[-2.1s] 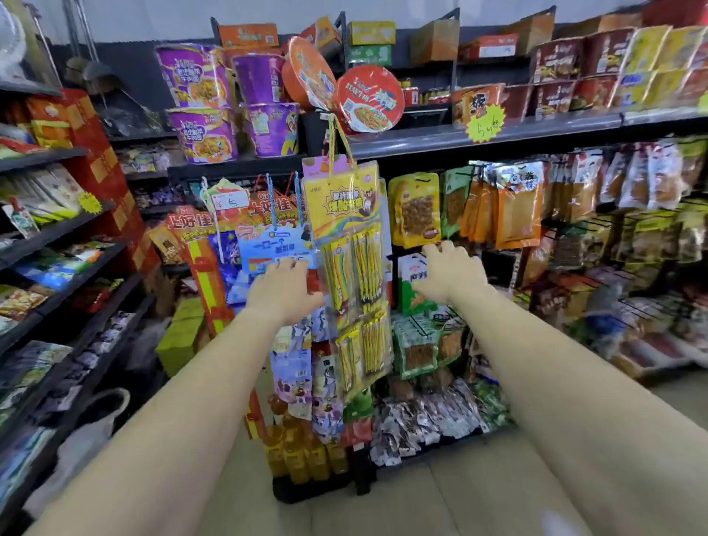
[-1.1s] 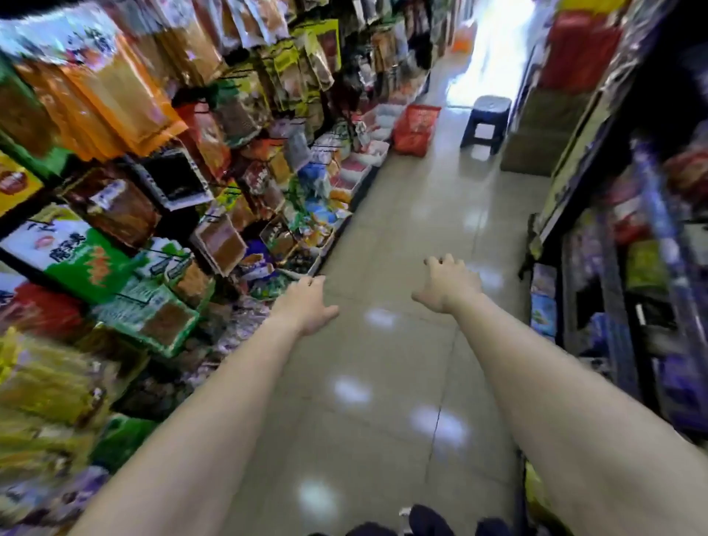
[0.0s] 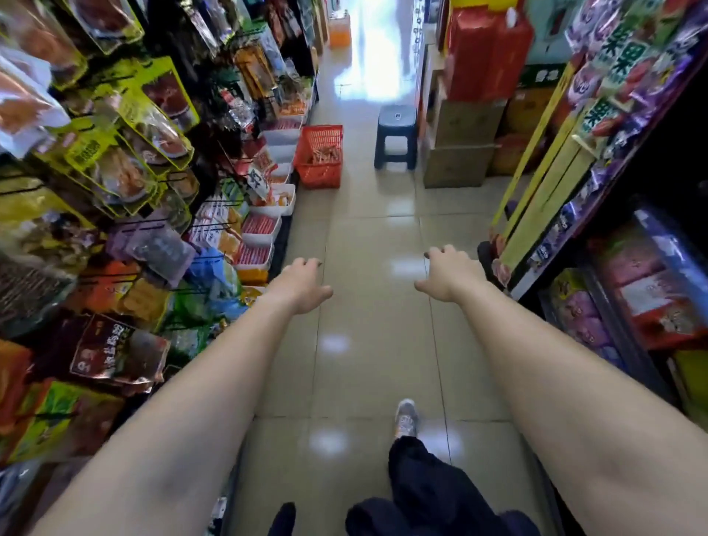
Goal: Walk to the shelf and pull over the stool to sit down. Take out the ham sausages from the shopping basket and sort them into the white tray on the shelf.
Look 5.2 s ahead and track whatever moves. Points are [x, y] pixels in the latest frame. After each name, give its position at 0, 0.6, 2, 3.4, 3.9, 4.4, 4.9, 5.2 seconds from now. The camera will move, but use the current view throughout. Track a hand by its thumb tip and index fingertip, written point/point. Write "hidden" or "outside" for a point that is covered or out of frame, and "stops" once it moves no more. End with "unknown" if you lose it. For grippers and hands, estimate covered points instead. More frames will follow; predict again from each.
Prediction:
left hand: [330, 289]/[316, 263] [347, 146]/[337, 138] [343, 25]/[336, 27] outside [290, 4]/[285, 12] [298, 15]/[293, 25] [304, 50]/[299, 60] [318, 114]/[317, 120]
right hand: [416, 282]/[431, 258] [403, 130]/[411, 120] [378, 15]/[383, 14] outside outside/[288, 4] [296, 10]/[292, 18] [307, 49]/[303, 56] [318, 107]/[313, 111]

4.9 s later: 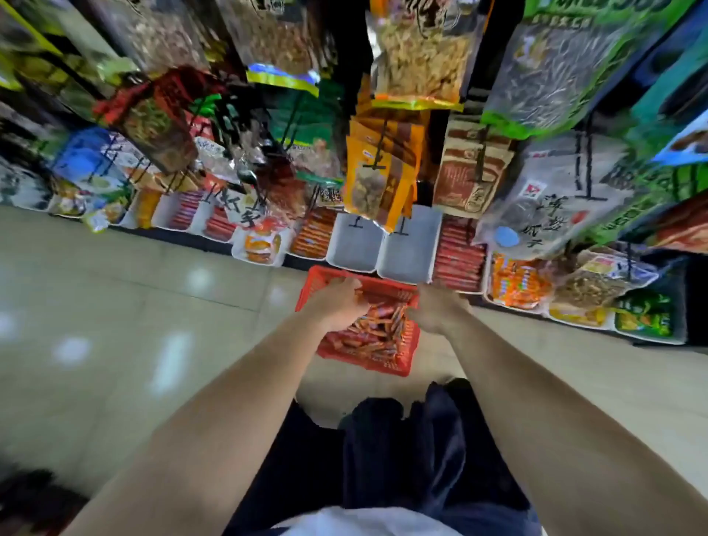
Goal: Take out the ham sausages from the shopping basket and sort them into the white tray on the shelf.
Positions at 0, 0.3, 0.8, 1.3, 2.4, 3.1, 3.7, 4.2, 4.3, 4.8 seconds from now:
bunch of thin orange sausages: hidden hidden hidden hidden hidden hidden hidden hidden [358, 319] [349, 298]
bunch of thin orange sausages: hidden hidden hidden hidden hidden [361, 324] [370, 322] [369, 297] [370, 297] [380, 307]
left hand: [368, 302]/[358, 284] [332, 318]/[328, 314] [340, 351]/[336, 337] [354, 337]/[348, 322] [356, 320]/[357, 316] [346, 325]/[347, 318] [359, 330]/[358, 317] [359, 328]/[358, 318] [357, 322]/[356, 310] [348, 306]/[346, 296]
right hand: [401, 312]/[415, 298] [359, 322]/[370, 311] [367, 346]/[378, 340] [371, 335]/[380, 325] [370, 336]/[374, 325] [369, 339]/[371, 327] [369, 327]/[377, 324] [365, 301]/[371, 291] [365, 301]/[373, 297] [380, 314]/[385, 310]

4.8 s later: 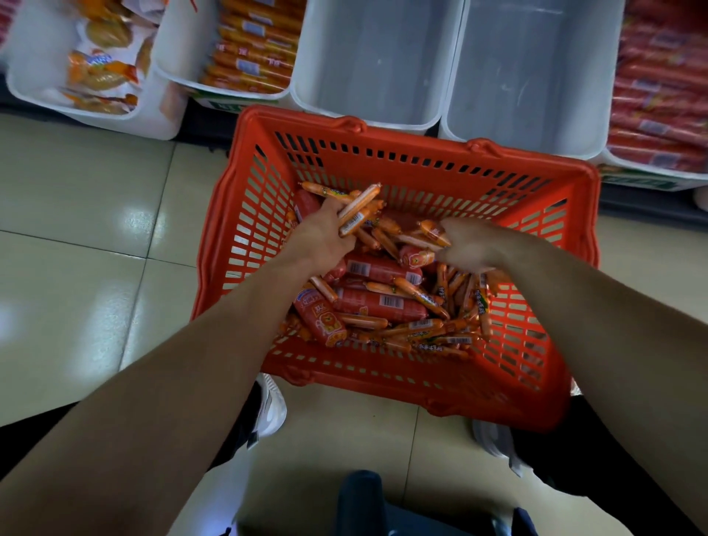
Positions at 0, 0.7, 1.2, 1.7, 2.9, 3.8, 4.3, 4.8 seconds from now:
bunch of thin orange sausages: [356, 212] [370, 237] [373, 237] [375, 190] [366, 49] [517, 99] [499, 80] [503, 78]
bunch of thin orange sausages: [437, 234] [421, 283] [435, 288] [472, 245] [480, 113] [512, 125] stops
left hand: [353, 234]/[348, 209] [371, 252]/[365, 223] [375, 256]/[368, 223] [391, 208]/[373, 192] [391, 67]/[380, 48] [513, 120]/[521, 89] [521, 125]/[528, 83] [515, 110]/[527, 94]
right hand: [436, 253]/[445, 242] [412, 298]/[422, 278] [422, 304]/[431, 291] [465, 274]/[471, 266] [490, 136]/[489, 114] [596, 119]/[615, 83] [593, 122]/[608, 101] [590, 122]/[608, 100]

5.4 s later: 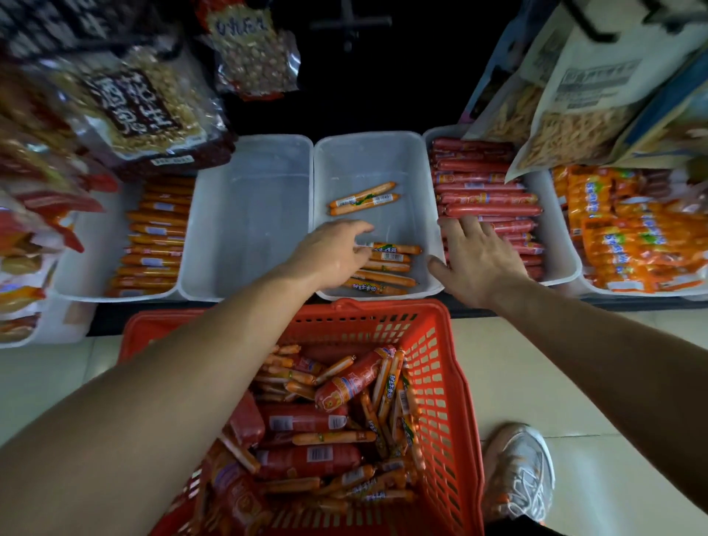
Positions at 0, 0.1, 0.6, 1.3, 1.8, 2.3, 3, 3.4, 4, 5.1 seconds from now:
thick red ham sausage: [246, 418] [246, 418] [246, 418] [267, 404] [289, 403] [236, 401] [112, 318] [154, 271] [216, 241] [203, 268]
thick red ham sausage: [352, 380] [352, 380] [352, 380] [335, 378] [338, 373] [333, 379] [280, 267] [268, 237] [274, 241] [271, 244]
thick red ham sausage: [234, 486] [234, 486] [234, 486] [234, 486] [234, 486] [234, 486] [234, 486] [234, 486] [234, 486] [246, 505]
thick red ham sausage: [303, 419] [303, 419] [303, 419] [303, 419] [303, 419] [303, 419] [303, 419] [303, 419] [303, 419] [285, 418]
left hand: [371, 246]/[372, 222] [347, 251]/[348, 229] [243, 423]/[248, 405] [264, 419]/[271, 374] [275, 425]/[275, 385] [226, 430]/[209, 406] [115, 359]/[104, 324] [164, 305]/[150, 284] [226, 278]/[205, 261] [240, 494]/[244, 478]
right hand: [427, 255]/[442, 219] [418, 249]/[427, 203] [328, 397]/[325, 344] [338, 396]/[332, 360] [346, 413]/[349, 365] [333, 419]/[346, 379] [271, 298]/[293, 261] [261, 260]/[275, 242] [278, 283]/[293, 272] [307, 433]/[315, 397]

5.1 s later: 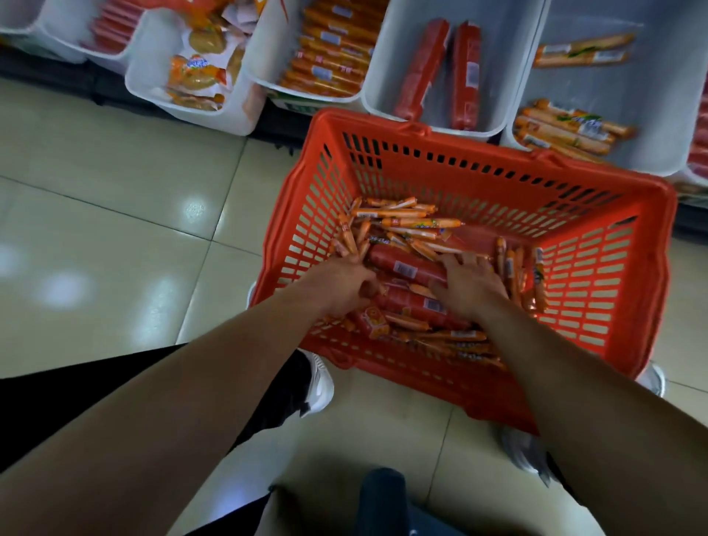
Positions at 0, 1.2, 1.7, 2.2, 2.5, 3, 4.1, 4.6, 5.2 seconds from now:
thick red ham sausage: [365, 317] [387, 313] [386, 216] [367, 92] [373, 91] [436, 45] [474, 65] stops
thick red ham sausage: [407, 266] [443, 277] [516, 190] [514, 99] [502, 36] [495, 79] stops
left hand: [370, 305]/[370, 296] [368, 329]/[373, 296] [363, 251]/[364, 211] [354, 124]/[348, 81] [370, 113]/[361, 80] [444, 55]/[420, 21] [374, 283]/[369, 259] [384, 264]/[353, 220] [366, 259]/[354, 231]
right hand: [430, 283]/[441, 258] [444, 300]/[460, 281] [535, 235]/[556, 209] [533, 124]/[555, 87] [511, 56]/[535, 32] [520, 116]/[523, 99] [474, 296]/[478, 265] [430, 246]/[422, 193] [389, 261]/[398, 214]

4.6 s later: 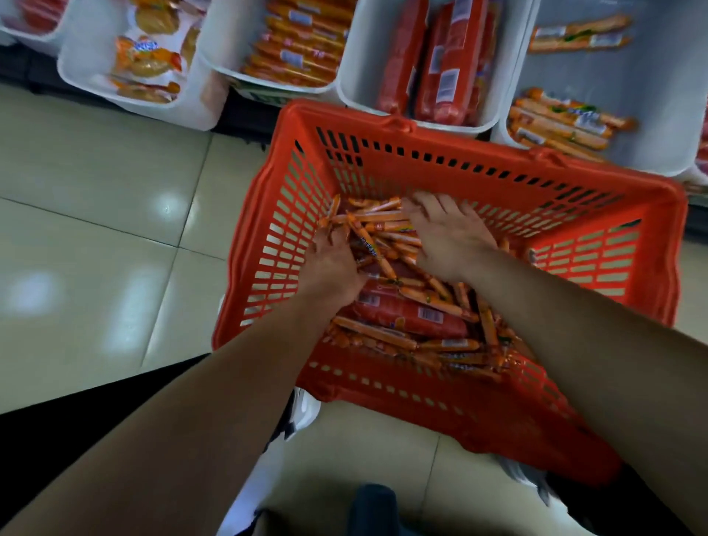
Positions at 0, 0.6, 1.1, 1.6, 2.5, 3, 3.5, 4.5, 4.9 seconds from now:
bunch of thin orange sausages: hidden [341, 248] [353, 249] [355, 243] [394, 126] [431, 90] [604, 51] [588, 69] [598, 52]
bunch of thin orange sausages: [382, 218] [381, 228] [391, 230] [413, 197] [653, 67] [568, 101] [614, 111] [586, 123] [591, 107]
left hand: [368, 273]/[333, 225] [348, 266]/[334, 236] [360, 269]/[344, 251] [372, 234]/[357, 220] [472, 102]/[466, 50] [502, 67]/[489, 29] [664, 45]/[663, 0] [572, 88]/[580, 77] [564, 81]/[569, 74]
right hand: [417, 252]/[407, 194] [373, 267]/[381, 216] [385, 258]/[396, 218] [411, 231]/[424, 208] [662, 142]/[690, 89] [579, 128]/[592, 88] [671, 130]/[687, 93] [622, 140]/[609, 135] [630, 103]/[618, 103]

